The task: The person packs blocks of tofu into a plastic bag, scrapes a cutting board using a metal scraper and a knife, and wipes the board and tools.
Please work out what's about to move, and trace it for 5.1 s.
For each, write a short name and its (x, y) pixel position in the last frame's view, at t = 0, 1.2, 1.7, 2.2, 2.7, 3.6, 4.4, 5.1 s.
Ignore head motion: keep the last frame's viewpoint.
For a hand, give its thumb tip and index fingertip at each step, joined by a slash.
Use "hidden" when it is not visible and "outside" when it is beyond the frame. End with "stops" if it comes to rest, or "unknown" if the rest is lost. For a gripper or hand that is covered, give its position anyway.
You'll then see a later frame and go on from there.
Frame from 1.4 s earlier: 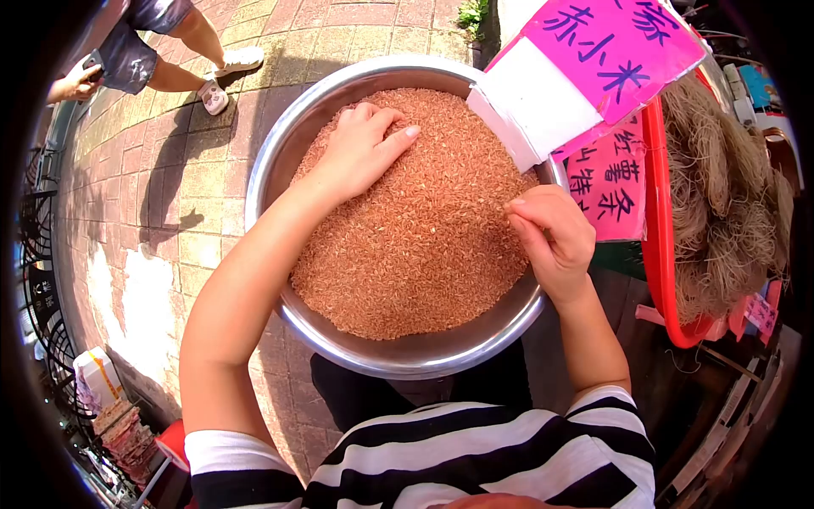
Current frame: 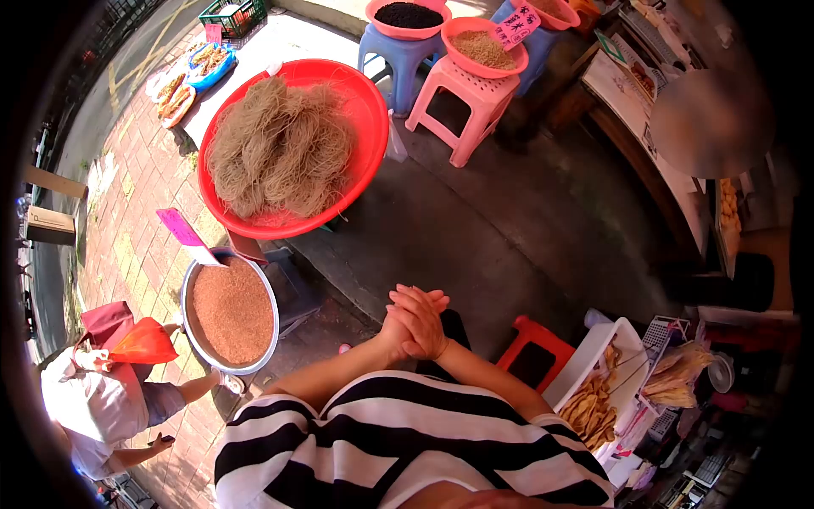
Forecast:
left hand: (411, 290)/(429, 288) outside outside outside outside outside outside (708, 26)/(708, 28)
right hand: (402, 332)/(391, 308) (538, 56)/(532, 49) (535, 29)/(535, 31) outside outside outside outside (688, 22)/(689, 25)

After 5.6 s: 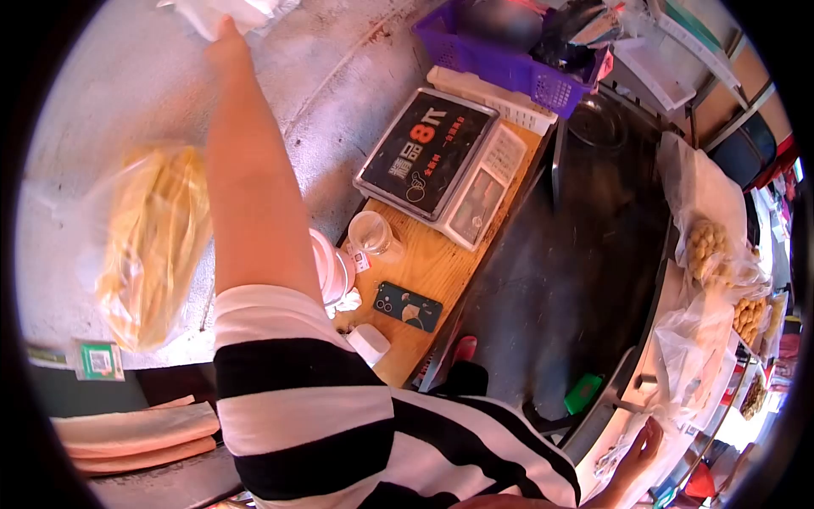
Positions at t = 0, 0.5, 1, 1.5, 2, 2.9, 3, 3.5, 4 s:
clear plastic bag: hidden (220, 14) (220, 15) (215, 17) (222, 12) (593, 371) (608, 398) (654, 469) (645, 485)
left hand: (228, 24)/(230, 45) (206, 52)/(205, 58) (210, 22)/(209, 30) (202, 13)/(204, 27) (218, 8)/(218, 19) (584, 340)/(593, 352) (596, 382)/(597, 390) (663, 447)/(654, 462) (659, 461)/(652, 465)
right hand: (648, 432)/(651, 421) (655, 423)/(658, 410) (621, 394)/(622, 383) (603, 392)/(603, 380) (598, 397)/(599, 387) (632, 390)/(632, 379) (634, 418)/(637, 406) (655, 484)/(654, 475) (646, 501)/(643, 498)

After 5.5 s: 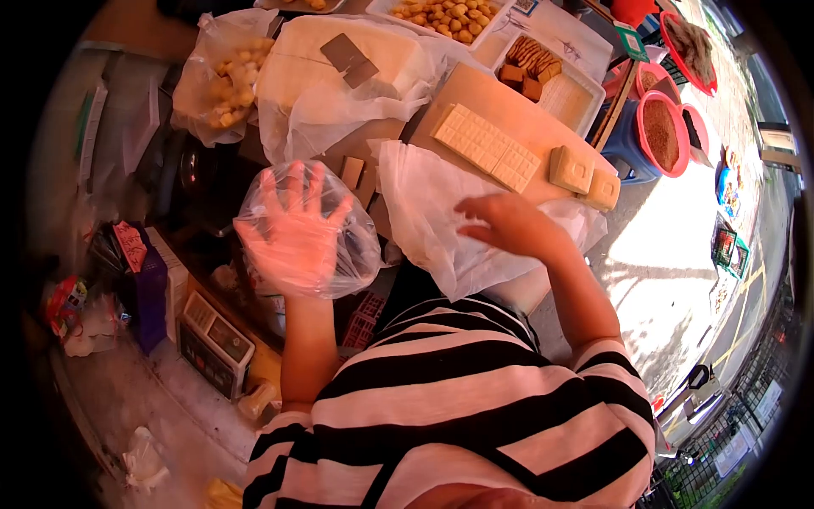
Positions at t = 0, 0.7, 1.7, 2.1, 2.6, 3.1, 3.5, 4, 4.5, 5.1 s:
clear plastic bag: (309, 229) (408, 200) (423, 189) (428, 199) (422, 197) (431, 187) (422, 205) (421, 203) (380, 181) (369, 181)
large tofu slab: (471, 135) (471, 135) (430, 180) (437, 189) (431, 182) (443, 187) (422, 205) (408, 225) (376, 198) (368, 199)
small tofu slab: (515, 167) (515, 167) (515, 167) (515, 167) (504, 160) (439, 153) (439, 190) (417, 213) (381, 189) (366, 192)
metal scraper: (348, 60) (481, 55) (460, 125) (544, 120) (524, 131) (493, 132) (503, 151) stops
left hand: (237, 224)/(267, 171) (357, 167)/(406, 149) (393, 157)/(431, 135) (387, 172)/(434, 155) (379, 172)/(423, 155) (395, 169)/(427, 151) (379, 198)/(413, 171) (366, 203)/(402, 180) (334, 195)/(363, 169) (326, 202)/(353, 176)
right hand: (467, 228)/(463, 210) (523, 26)/(518, 27) (466, 119)/(484, 114) (555, 90)/(561, 93) (538, 98)/(537, 103) (517, 105)/(528, 102) (519, 113)/(525, 101) (445, 127)/(439, 122) (435, 253)/(433, 234) (414, 268)/(400, 245)

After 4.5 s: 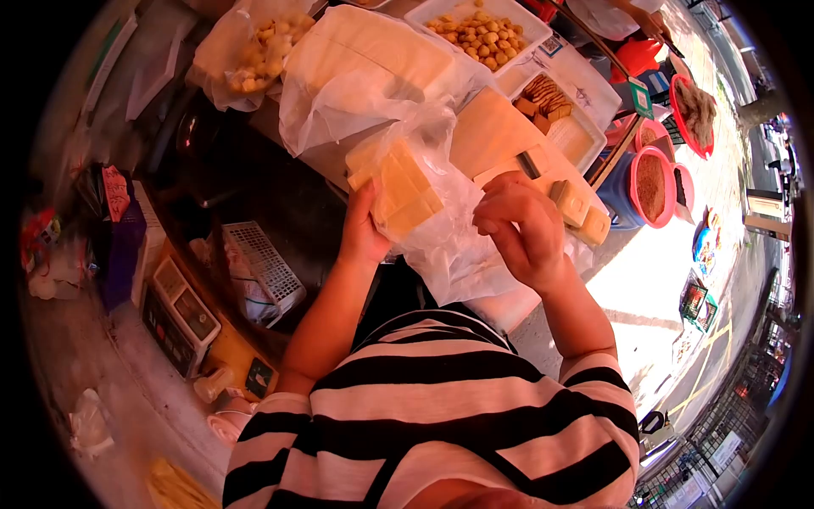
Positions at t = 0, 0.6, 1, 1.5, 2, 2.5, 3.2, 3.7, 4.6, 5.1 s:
clear plastic bag: (401, 176) (389, 174) (388, 173) (435, 203) (576, 106) (580, 136) stops
large tofu slab: (396, 191) (386, 190) (385, 185) (425, 209) (573, 111) (578, 137) (577, 130) stops
small tofu slab: (410, 181) (395, 180) (394, 174) (432, 199) (577, 99) (581, 129) hidden hidden hidden hidden
white gauze cloth: (464, 255) (464, 255) (464, 255) (464, 255) (464, 255) (464, 255) (464, 255) (442, 215) (497, 165) (497, 165)
left hand: (360, 177)/(390, 160) (351, 181)/(380, 164) (355, 175)/(377, 158) (391, 197)/(406, 174) (315, 263)/(321, 255) (340, 304)/(342, 299) (354, 279)/(358, 275) (354, 279)/(359, 273) (430, 261)/(393, 212) (441, 226)/(438, 218)
right hand: (468, 243)/(474, 223) (448, 253)/(446, 227) (457, 248)/(448, 239) (456, 164)/(461, 173) (605, 104)/(609, 112) (601, 127)/(605, 129) (482, 299)/(468, 278) (455, 296)/(432, 265) (513, 194)/(522, 176) (535, 235)/(545, 217)

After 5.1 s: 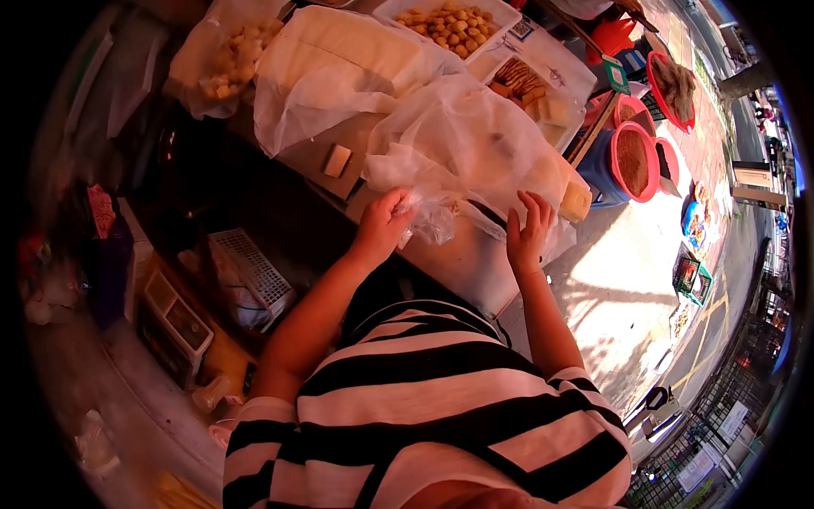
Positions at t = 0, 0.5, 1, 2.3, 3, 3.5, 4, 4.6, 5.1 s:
metal scraper: (487, 154) (487, 154) (487, 154) (487, 154) (487, 154) (487, 154) (483, 156) (462, 180) (474, 134)
black-handled knife: (492, 216) (496, 216) (551, 197) (433, 136) (448, 167) (463, 197) (503, 207) stops
white gauze cloth: (468, 146) (468, 146) (468, 146) (406, 152) (400, 177) (367, 126) (377, 167) (434, 142) (374, 165)
small crumpled bag of food scraps: (422, 210) (387, 188) (382, 165) (315, 121) stops
left hand: (416, 209)/(413, 202) (380, 191)/(384, 188) (359, 161)/(368, 156) (298, 115)/(299, 111) (389, 166)/(407, 167) (333, 99)/(353, 101) (354, 130)/(360, 122) (455, 152)/(444, 150) (380, 127)/(389, 139)
right hand: (513, 212)/(522, 193) (511, 227)/(512, 213) (543, 211)/(560, 198) (437, 170)/(451, 155) (394, 203)/(391, 182) (451, 232)/(458, 230) (508, 134)/(525, 133) (472, 174)/(464, 166) (530, 161)/(523, 142)

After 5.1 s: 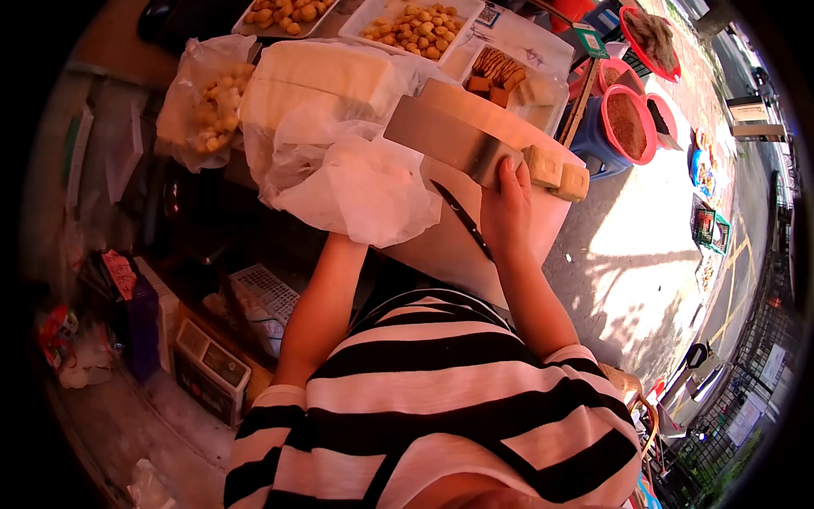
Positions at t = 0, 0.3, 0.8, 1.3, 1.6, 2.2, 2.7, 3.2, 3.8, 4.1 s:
metal scraper: (453, 143) (385, 148) (412, 162) (464, 139) (356, 182) (356, 196) (370, 200) (346, 192) (339, 196) (356, 243)
white gauze cloth: (366, 191) (397, 205) (398, 213) (430, 213) (431, 210) (395, 234) (404, 249) (408, 237) (405, 242) (414, 246)
left hand: (363, 155)/(375, 164) (412, 186)/(419, 189) (413, 204)/(414, 191) (434, 204)/(424, 190) (358, 179)/(370, 166) (356, 200)/(370, 187) (375, 211)/(388, 210) (351, 200)/(367, 206) (319, 223)/(335, 174) (316, 208)/(373, 226)
right hand: (509, 161)/(499, 142) (430, 186)/(426, 165) (462, 199)/(454, 183) (509, 183)/(503, 166) (440, 188)/(456, 173) (382, 205)/(386, 183) (402, 186)/(403, 182) (395, 195)/(397, 183) (405, 170)/(396, 166) (401, 181)/(395, 182)

